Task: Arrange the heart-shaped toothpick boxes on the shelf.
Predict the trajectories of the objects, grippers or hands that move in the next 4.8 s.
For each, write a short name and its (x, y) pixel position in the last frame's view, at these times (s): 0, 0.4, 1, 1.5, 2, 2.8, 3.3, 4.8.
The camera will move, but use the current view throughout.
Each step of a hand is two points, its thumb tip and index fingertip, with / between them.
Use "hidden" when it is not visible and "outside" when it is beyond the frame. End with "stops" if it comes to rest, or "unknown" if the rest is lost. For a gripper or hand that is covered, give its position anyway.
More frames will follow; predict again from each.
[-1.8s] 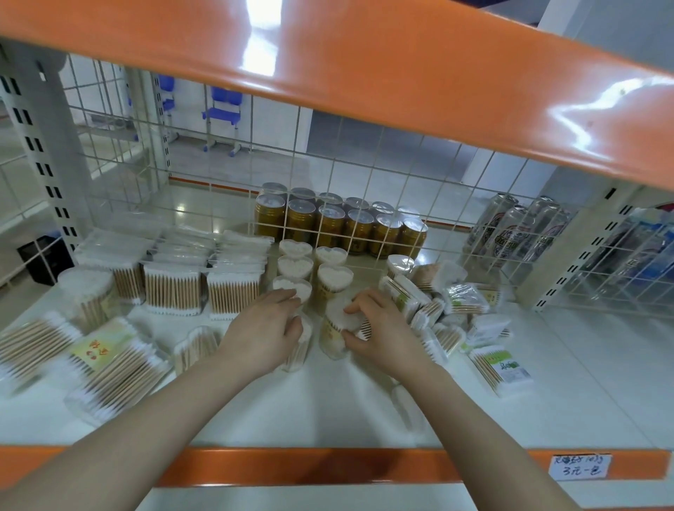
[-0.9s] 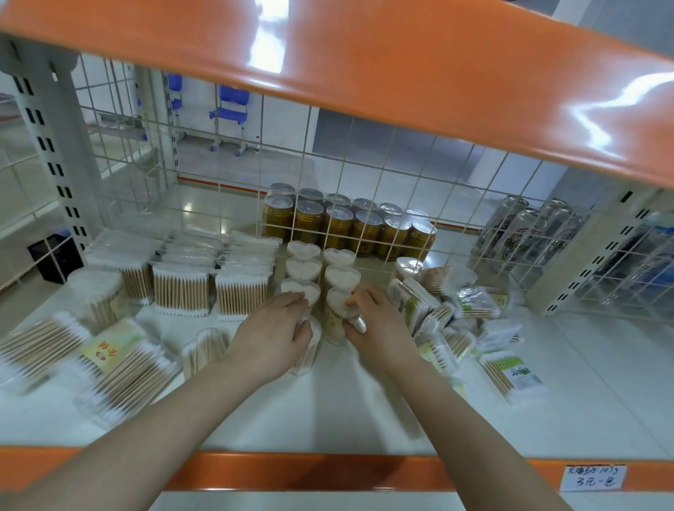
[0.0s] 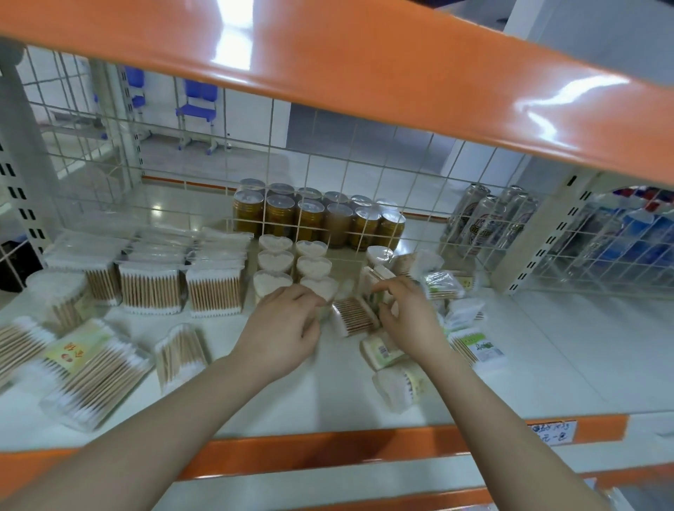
heart-shaped clear box of swabs: (382, 350) (382, 350) (389, 346) (383, 346) (369, 355) (342, 357) (359, 316) (327, 317)
left hand: (318, 319)/(322, 308) (349, 336)/(356, 319) (345, 350)/(354, 335) (342, 353)/(350, 337) (337, 354)/(346, 338) (301, 347)/(312, 333) (321, 364)/(322, 338) (312, 309)/(309, 282)
right hand: (382, 303)/(372, 290) (408, 327)/(396, 299) (407, 343)/(402, 319) (400, 340)/(398, 311) (374, 349)/(366, 320) (337, 369)/(323, 330) (344, 307)/(349, 276) (353, 329)/(335, 315)

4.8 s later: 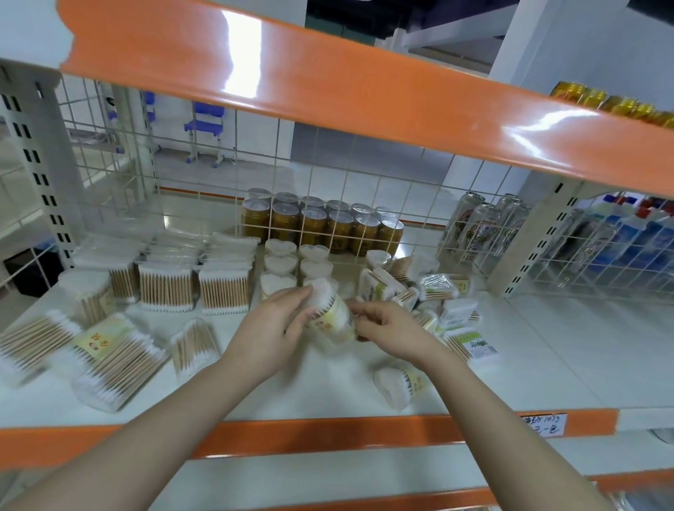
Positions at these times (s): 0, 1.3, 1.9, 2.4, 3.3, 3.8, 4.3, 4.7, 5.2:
heart-shaped clear box of swabs: (329, 311) (329, 309) (328, 308) (320, 335) (334, 340) (340, 328) (331, 330) (332, 335) (319, 324)
left hand: (315, 303)/(312, 279) (304, 287)/(315, 273) (308, 297)/(318, 281) (274, 308)/(286, 296) (273, 329)/(281, 323) (274, 326)/(281, 319) stops
right hand: (353, 324)/(336, 311) (325, 338)/(342, 312) (327, 340)/(342, 311) (327, 363)/(344, 339) (353, 339)/(332, 304) (336, 336)/(343, 294) (328, 327)/(343, 301) (344, 344)/(348, 318) (317, 356)/(337, 325)

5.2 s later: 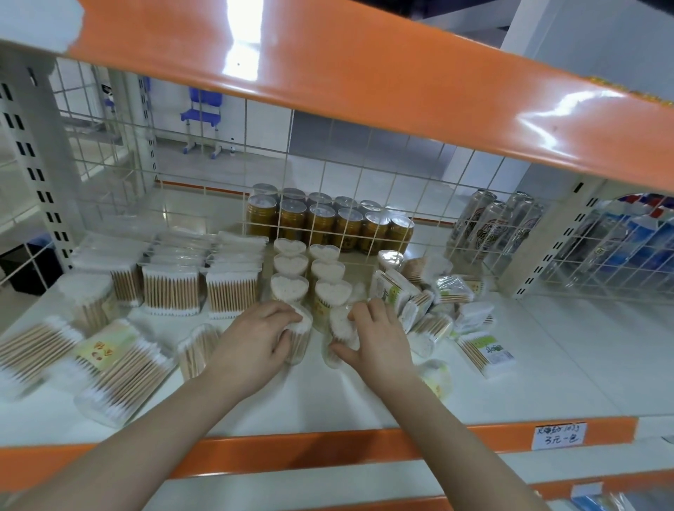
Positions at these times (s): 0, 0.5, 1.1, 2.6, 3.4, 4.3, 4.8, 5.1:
green-label cotton swab packet: (370, 318) (370, 318) (371, 315) (371, 333) (377, 338) (389, 305) (376, 304) (359, 311)
left hand: (288, 332)/(295, 328) (291, 318)/(300, 316) (326, 330)/(330, 324) (323, 356)/(343, 354) (297, 358)/(328, 331) (322, 321)/(320, 311) (348, 304)/(337, 251) (331, 298)/(337, 271)
right hand: (332, 363)/(352, 331) (354, 346)/(364, 310) (381, 322)/(366, 306) (379, 341)/(363, 320) (397, 341)/(384, 333) (409, 316)/(403, 299) (393, 315)/(384, 294) (373, 313)/(364, 289)

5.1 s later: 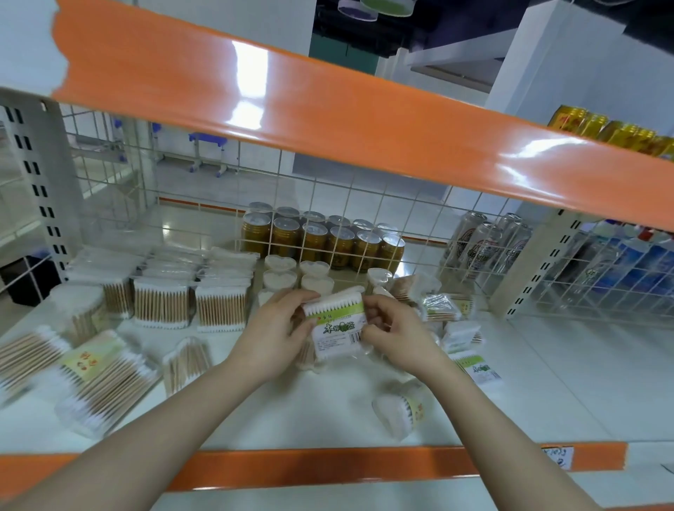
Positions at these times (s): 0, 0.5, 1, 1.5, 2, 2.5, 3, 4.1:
green-label cotton swab packet: (337, 326) (323, 334) (317, 344) (281, 351) (214, 319) (187, 329) (182, 318) (205, 314)
left hand: (314, 313)/(321, 287) (298, 307)/(302, 284) (291, 317)/(293, 294) (258, 318)/(263, 290) (110, 321)/(129, 301) (81, 319)/(103, 310) (91, 320)/(107, 314) (141, 323)/(152, 295)
right hand: (354, 328)/(346, 305) (345, 332)/(345, 292) (338, 331)/(332, 302) (298, 336)/(306, 326) (232, 321)/(233, 298) (192, 320)/(192, 289) (190, 303)/(186, 283) (222, 299)/(216, 283)

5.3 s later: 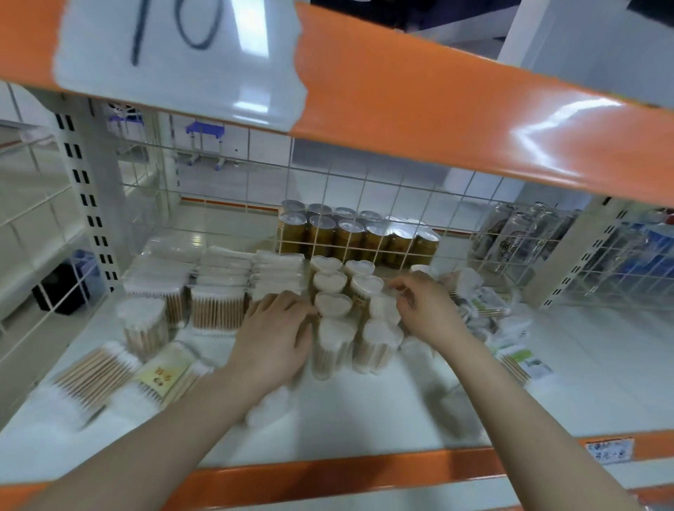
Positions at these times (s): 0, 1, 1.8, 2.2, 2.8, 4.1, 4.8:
green-label cotton swab packet: hidden (420, 334) (420, 334) (420, 334) (417, 328) (474, 318) (473, 315)
left hand: (308, 328)/(310, 327) (379, 362)/(372, 351) (379, 367)/(373, 348) (394, 345)/(379, 334) (381, 337)/(374, 335) (396, 347)/(387, 345) (416, 352)/(396, 319)
right hand: (398, 292)/(385, 282) (387, 316)/(380, 296) (394, 307)/(378, 292) (415, 321)/(391, 305) (413, 346)/(384, 312) (434, 338)/(417, 278) (434, 299)/(439, 276)

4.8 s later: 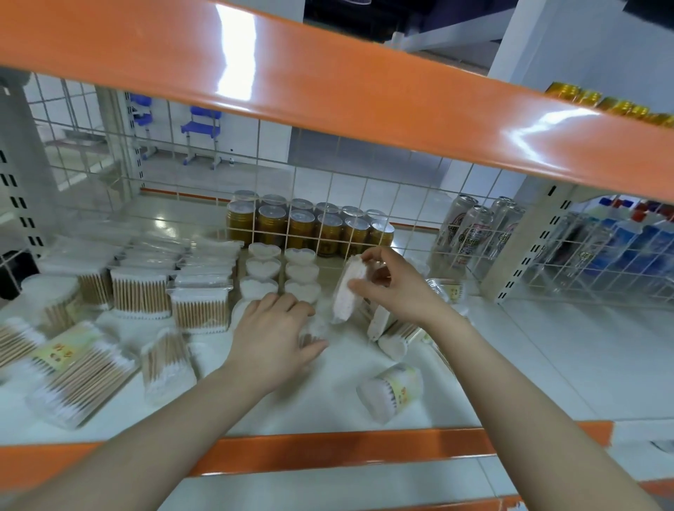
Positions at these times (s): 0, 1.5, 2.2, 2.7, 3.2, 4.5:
green-label cotton swab packet: (350, 289) (296, 290) (289, 281) (291, 285) (293, 282) (272, 297)
left hand: (327, 334)/(314, 302) (268, 291)/(276, 269) (269, 298)/(274, 286) (277, 306)/(267, 269) (278, 306)/(277, 287) (244, 320)/(242, 291)
right hand: (345, 281)/(356, 259) (331, 296)/(327, 283) (317, 293)/(321, 263) (326, 287)/(321, 268) (324, 260)/(318, 251) (299, 274)/(294, 259)

